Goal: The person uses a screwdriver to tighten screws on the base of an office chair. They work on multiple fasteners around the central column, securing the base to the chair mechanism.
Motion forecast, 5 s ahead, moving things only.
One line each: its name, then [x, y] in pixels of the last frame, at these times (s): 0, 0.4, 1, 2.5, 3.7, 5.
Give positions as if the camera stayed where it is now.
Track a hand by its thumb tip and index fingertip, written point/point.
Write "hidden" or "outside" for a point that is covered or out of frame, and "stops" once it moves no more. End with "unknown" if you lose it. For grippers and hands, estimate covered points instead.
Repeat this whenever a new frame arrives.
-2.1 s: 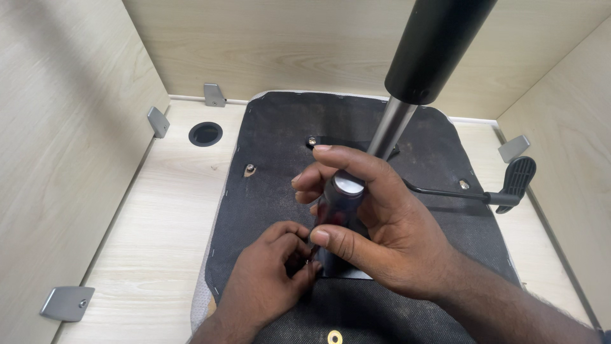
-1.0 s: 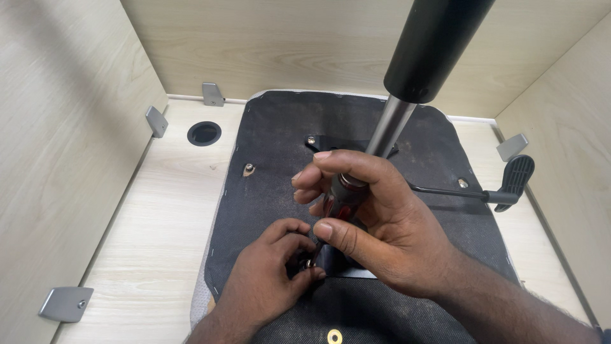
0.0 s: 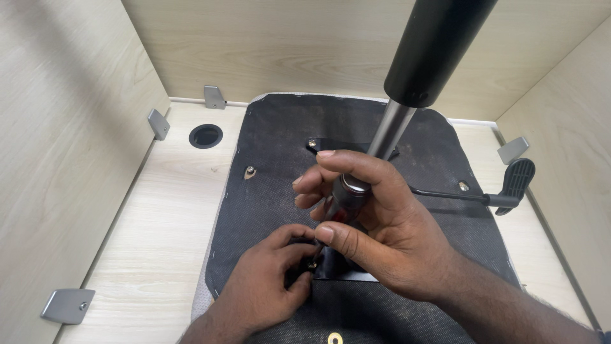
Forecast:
black and red screwdriver: [342, 210] [340, 208] [341, 209] [341, 203] [326, 208] [330, 208]
left hand: [307, 280]/[317, 251] [320, 271]/[312, 256] [318, 271]/[316, 255] [319, 271]/[309, 258] [315, 274]/[312, 262] [315, 273]/[317, 262]
right hand: [326, 232]/[324, 156] [325, 232]/[322, 157] [325, 230]/[325, 154] [330, 221]/[332, 147] [325, 233]/[326, 167] [326, 229]/[323, 158]

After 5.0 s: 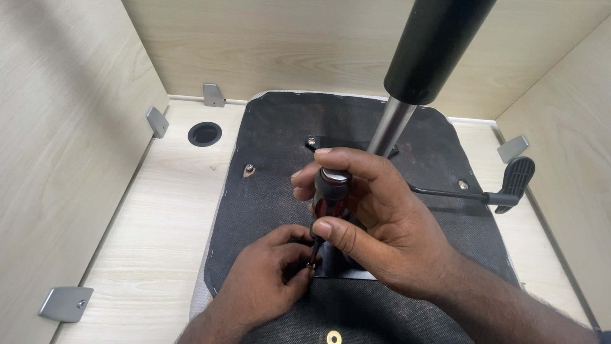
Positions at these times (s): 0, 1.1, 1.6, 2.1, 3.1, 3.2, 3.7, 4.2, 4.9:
left hand: [314, 272]/[316, 261] [313, 273]/[317, 256] [322, 274]/[306, 258] [313, 272]/[315, 261] [313, 268]/[317, 255] [314, 267]/[317, 256] [322, 270]/[308, 253] [312, 269]/[316, 256] [316, 275]/[314, 247]

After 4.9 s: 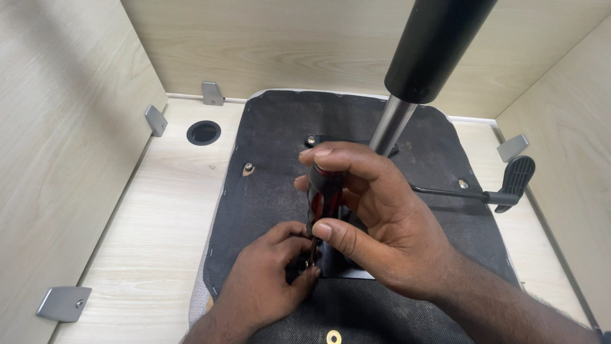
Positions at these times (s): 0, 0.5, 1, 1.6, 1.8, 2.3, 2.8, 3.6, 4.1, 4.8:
black and red screwdriver: [324, 204] [331, 204] [334, 206] [330, 205] [332, 205] [331, 206] [328, 207] [331, 211] [334, 212] [335, 209]
left hand: [316, 274]/[313, 246] [321, 269]/[312, 255] [319, 276]/[318, 253] [325, 271]/[304, 261] [329, 273]/[304, 257] [310, 273]/[311, 258] [315, 273]/[314, 245] [321, 274]/[312, 251] [317, 268]/[310, 256] [313, 275]/[316, 251]

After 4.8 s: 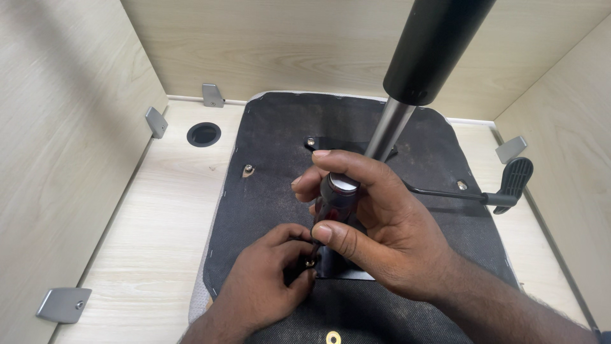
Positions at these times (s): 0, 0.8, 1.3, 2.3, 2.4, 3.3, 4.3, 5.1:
left hand: [312, 277]/[315, 252] [308, 279]/[317, 257] [317, 272]/[308, 254] [314, 268]/[307, 258] [316, 276]/[304, 261] [313, 269]/[312, 258] [313, 278]/[314, 249] [320, 279]/[314, 247]
right hand: [324, 233]/[318, 160] [326, 230]/[322, 159] [325, 234]/[324, 167] [324, 234]/[321, 157] [323, 232]/[322, 155] [326, 223]/[332, 161] [323, 235]/[328, 176] [323, 235]/[318, 172]

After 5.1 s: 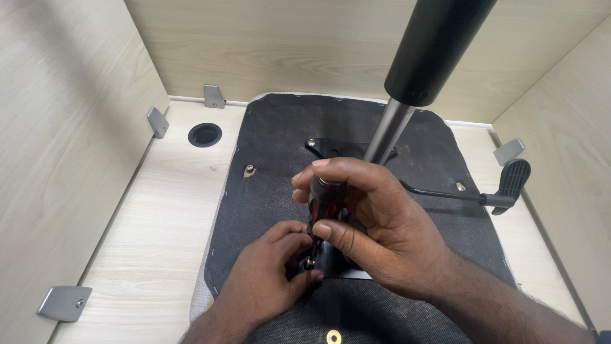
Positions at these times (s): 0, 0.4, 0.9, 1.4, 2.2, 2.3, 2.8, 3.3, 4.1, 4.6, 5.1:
black and red screwdriver: [325, 208] [324, 209] [325, 208] [336, 206] [345, 209] [346, 210] [349, 210] stops
left hand: [321, 277]/[315, 245] [313, 268]/[311, 259] [314, 276]/[313, 244] [320, 273]/[305, 262] [320, 271]/[306, 257] [322, 275]/[310, 253] [318, 277]/[305, 261] [312, 273]/[315, 260] [316, 268]/[318, 255] [317, 276]/[318, 247] [319, 271]/[306, 256]
right hand: [326, 231]/[321, 168] [324, 234]/[320, 168] [325, 232]/[320, 168] [325, 233]/[327, 152] [323, 230]/[335, 145] [327, 233]/[337, 149] [326, 237]/[336, 144] [324, 234]/[331, 146] [326, 234]/[334, 152] [324, 233]/[331, 146] [324, 235]/[335, 150]

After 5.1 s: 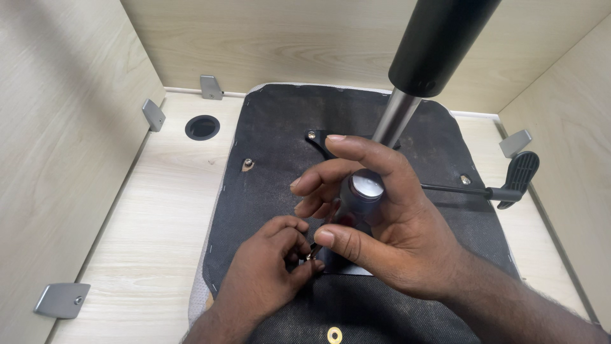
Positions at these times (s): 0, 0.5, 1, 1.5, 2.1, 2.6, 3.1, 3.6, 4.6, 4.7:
left hand: [320, 267]/[307, 252] [314, 265]/[319, 248] [324, 271]/[308, 249] [313, 264]/[314, 254] [325, 277]/[311, 248] [312, 268]/[316, 254] [319, 270]/[305, 259] [311, 270]/[317, 256] [318, 264]/[318, 250] [316, 263]/[317, 250]
right hand: [326, 233]/[339, 143] [331, 229]/[340, 133] [331, 231]/[342, 130] [330, 228]/[346, 126] [331, 228]/[346, 126] [330, 230]/[346, 127] [331, 231]/[346, 127] [331, 229]/[344, 128] [335, 222]/[349, 125] [339, 219]/[352, 124]

